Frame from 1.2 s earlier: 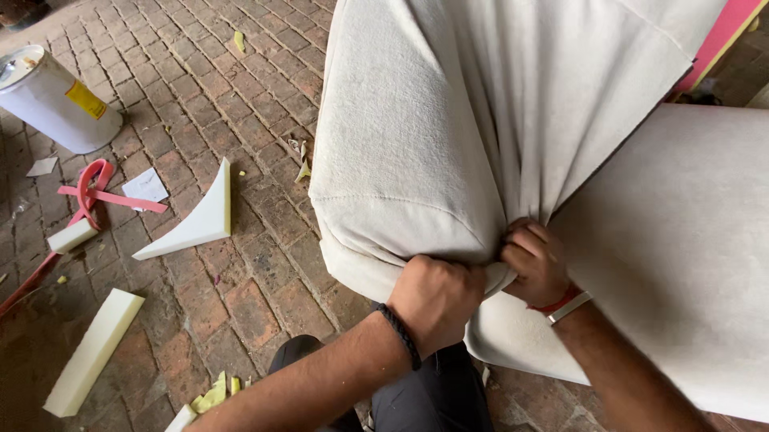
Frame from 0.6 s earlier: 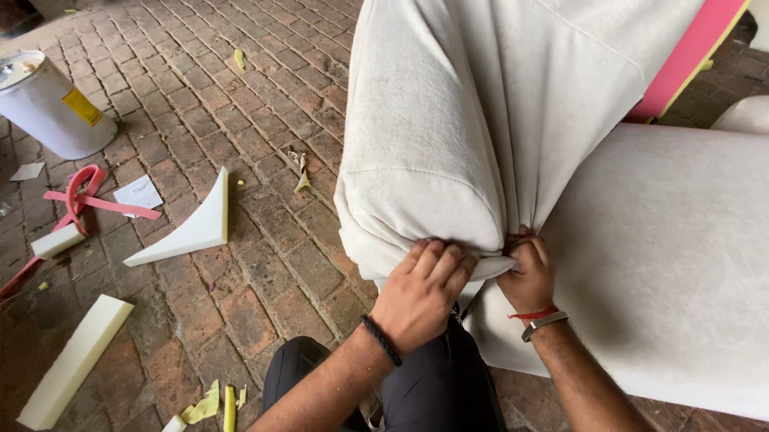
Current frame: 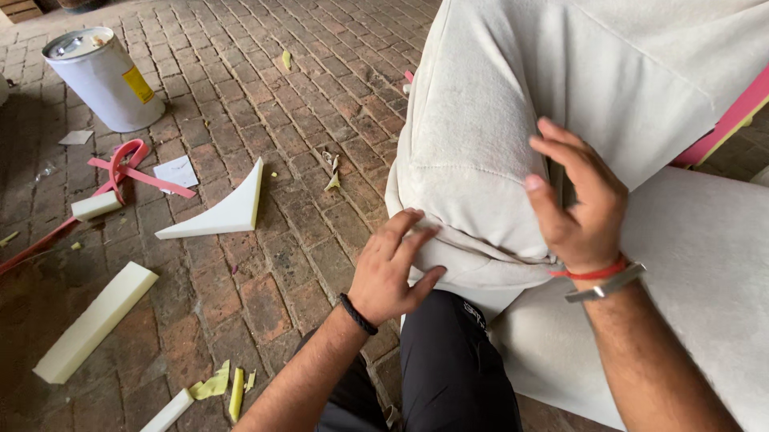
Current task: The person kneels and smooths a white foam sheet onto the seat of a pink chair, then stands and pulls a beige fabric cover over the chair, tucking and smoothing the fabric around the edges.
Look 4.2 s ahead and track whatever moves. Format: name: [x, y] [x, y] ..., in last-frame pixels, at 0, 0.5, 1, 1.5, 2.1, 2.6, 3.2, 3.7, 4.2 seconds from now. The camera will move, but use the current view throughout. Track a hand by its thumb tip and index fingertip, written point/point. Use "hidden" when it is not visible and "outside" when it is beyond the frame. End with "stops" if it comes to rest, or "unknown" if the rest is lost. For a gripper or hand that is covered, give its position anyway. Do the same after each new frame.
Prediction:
beige fabric chair cover: [529, 114] [529, 134] [522, 164] [507, 171] [512, 162] [508, 167] [508, 168] [519, 176] [513, 179]
left hand: [438, 269]/[429, 227] [409, 253]/[414, 230] [379, 360]/[405, 335] [410, 273]/[412, 236] [402, 312]/[403, 310] [408, 258]/[406, 232] [401, 240]/[412, 235] [416, 256]/[416, 250] [412, 270]/[416, 257]
right hand: [530, 173]/[538, 146] [447, 284]/[466, 245] [434, 307]/[429, 304] [433, 304]/[437, 265] [420, 327]/[438, 320] [431, 280]/[439, 247] [424, 274]/[434, 253] [431, 261]/[435, 262] [442, 302]/[446, 281]

